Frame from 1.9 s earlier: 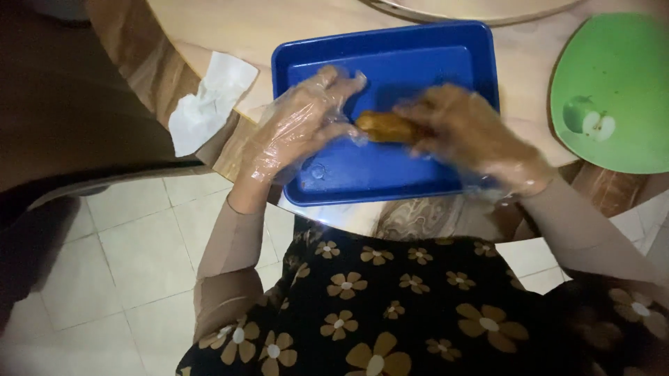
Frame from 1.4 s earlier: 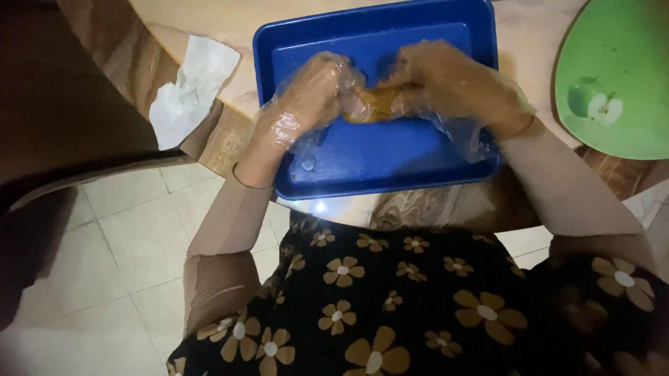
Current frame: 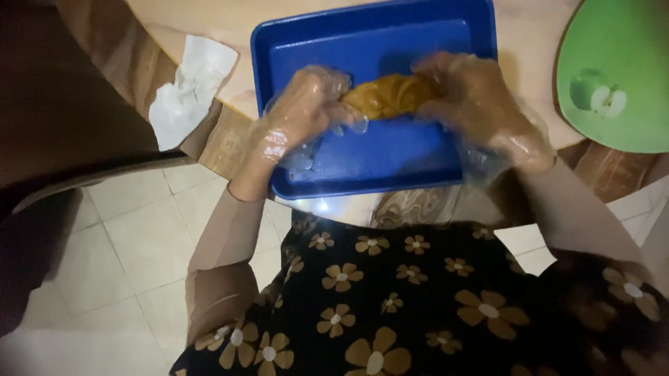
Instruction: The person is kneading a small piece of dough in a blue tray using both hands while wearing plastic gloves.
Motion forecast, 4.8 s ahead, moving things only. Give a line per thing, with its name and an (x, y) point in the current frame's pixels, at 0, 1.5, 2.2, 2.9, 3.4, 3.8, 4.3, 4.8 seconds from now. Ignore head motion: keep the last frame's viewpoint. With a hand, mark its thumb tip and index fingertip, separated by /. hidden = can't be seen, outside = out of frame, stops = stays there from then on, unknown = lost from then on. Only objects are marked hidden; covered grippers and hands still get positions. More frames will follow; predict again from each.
small piece of orange-brown dough: (391, 96) (355, 99) (379, 116) (360, 107) (372, 81) (365, 118) (362, 83) (362, 121)
left hand: (359, 119)/(348, 110) (332, 125)/(332, 87) (324, 118)/(328, 77) (333, 123)/(331, 79) (336, 124)/(334, 82) (335, 122)/(327, 100) (335, 121)/(325, 97) (339, 118)/(331, 100)
right hand: (420, 104)/(413, 65) (350, 126)/(349, 85) (347, 138)/(343, 102) (351, 121)/(357, 99) (363, 122)/(352, 49) (355, 141)/(350, 107) (339, 108)/(354, 87) (344, 144)/(332, 88)

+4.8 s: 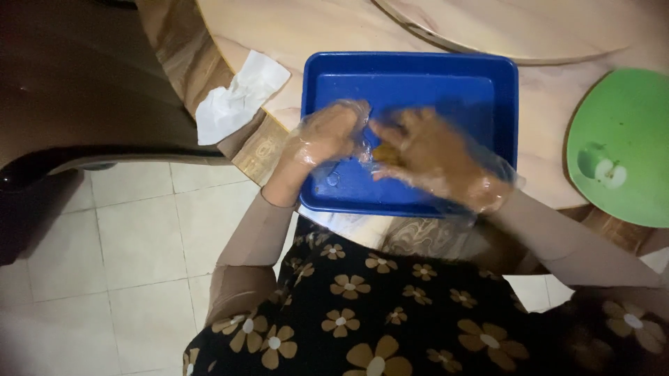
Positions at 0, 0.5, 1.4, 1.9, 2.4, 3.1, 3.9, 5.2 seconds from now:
small piece of orange-brown dough: (389, 155) (383, 144) (411, 128) (419, 142) (414, 140) (416, 135) (404, 136) (392, 141)
left hand: (368, 148)/(362, 132) (360, 146)/(357, 135) (392, 126)/(399, 121) (389, 142)/(399, 130) (392, 129)/(409, 120) (405, 130)/(394, 125) (383, 123)/(386, 104) (360, 108)/(367, 104)
right hand: (369, 172)/(367, 121) (365, 157)/(385, 153) (418, 159)/(410, 131) (442, 163)/(419, 109) (420, 138)/(414, 138) (430, 127)/(422, 103) (424, 125)/(428, 118) (395, 155)/(381, 124)

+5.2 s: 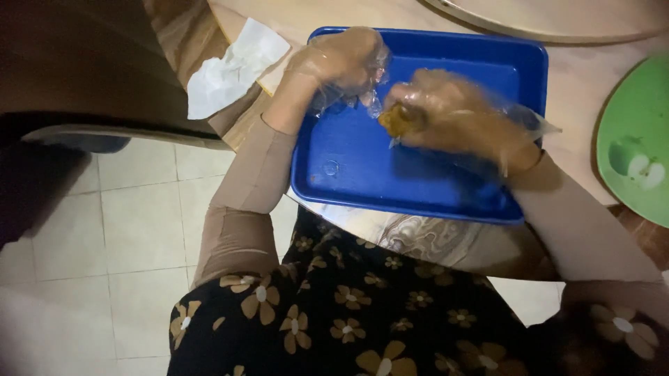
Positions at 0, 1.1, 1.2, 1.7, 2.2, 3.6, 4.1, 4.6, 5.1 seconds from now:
small piece of orange-brown dough: (400, 119) (417, 142) (418, 136) (422, 98) hidden (406, 102) hidden hidden hidden
left hand: (367, 84)/(374, 79) (366, 97)/(375, 81) (371, 101)/(375, 82) (368, 82)/(372, 78) (368, 90)/(375, 79) (365, 89)/(381, 74) (364, 92)/(379, 85) (370, 84)/(377, 77) (406, 102)/(422, 84)
right hand: (403, 136)/(389, 99) (394, 160)/(410, 131) (392, 150)/(409, 130) (391, 113)/(434, 114) (382, 171)/(380, 127) (389, 141)/(399, 116) (384, 129)/(409, 128) (386, 129)/(398, 96) (409, 116)/(413, 116)

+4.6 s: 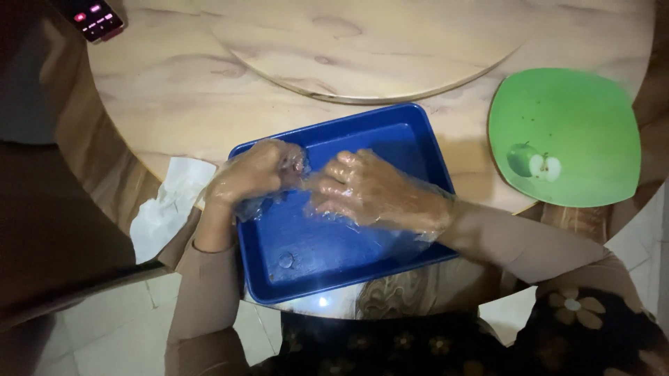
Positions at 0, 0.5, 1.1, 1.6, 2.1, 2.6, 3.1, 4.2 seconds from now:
small piece of orange-brown dough: hidden hidden (325, 190) (343, 187) (336, 192) (327, 185) hidden hidden
left hand: (295, 185)/(299, 177) (323, 199)/(332, 179) (329, 210)/(326, 188) (323, 205)/(325, 183) (318, 207)/(320, 185) (309, 202)/(309, 189) stops
right hand: (316, 225)/(318, 191) (332, 206)/(338, 202) (337, 202)/(342, 196) (355, 195)/(351, 179) (351, 199)/(348, 180) (326, 205)/(308, 173) (330, 215)/(324, 203) (326, 206)/(341, 197)

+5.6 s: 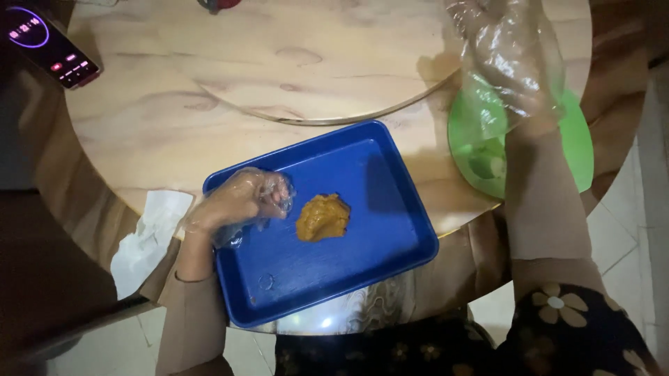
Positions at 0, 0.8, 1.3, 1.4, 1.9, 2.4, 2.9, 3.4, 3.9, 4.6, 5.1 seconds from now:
small piece of orange-brown dough: (323, 217) (323, 217) (312, 228) (312, 225) (297, 229) (312, 227) stops
left hand: (283, 218)/(285, 205) (287, 215)/(286, 209) (286, 217)/(284, 209) (288, 217)/(286, 209) (262, 224)/(270, 206) (287, 213)/(287, 209) (285, 212)/(285, 208) (291, 214)/(285, 208) (295, 213)/(286, 210) (294, 212)/(285, 208) (293, 219)/(284, 213)
right hand: (525, 3)/outside (317, 227)/(282, 164) (321, 250)/(299, 219) (308, 244)/(296, 218) (282, 216)/(288, 212) (285, 217)/(302, 219) (291, 218)/(303, 235) (290, 215)/(310, 225) (295, 220)/(304, 233) (296, 219)/(303, 232) (296, 197)/(306, 212)

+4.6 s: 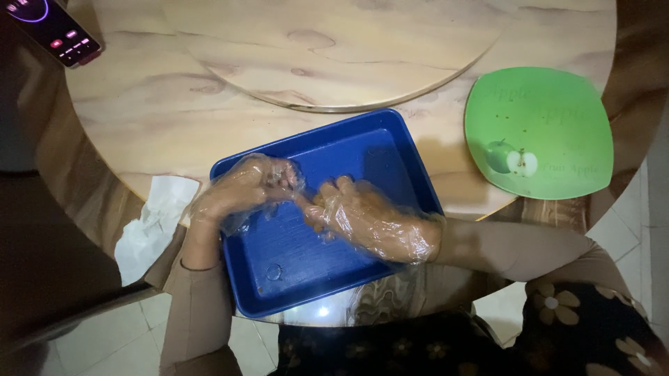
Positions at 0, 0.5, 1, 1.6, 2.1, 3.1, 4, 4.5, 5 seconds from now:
small piece of orange-brown dough: (318, 217) (318, 217) (323, 233) (320, 228) (317, 224) stops
right hand: (305, 208)/(311, 222) (306, 186)/(315, 202) (313, 261)/(314, 222) (302, 244)/(318, 235) (337, 238)/(308, 204) (311, 220)/(332, 222) (310, 223)/(324, 217) (312, 222)/(322, 214) (316, 222)/(320, 211)

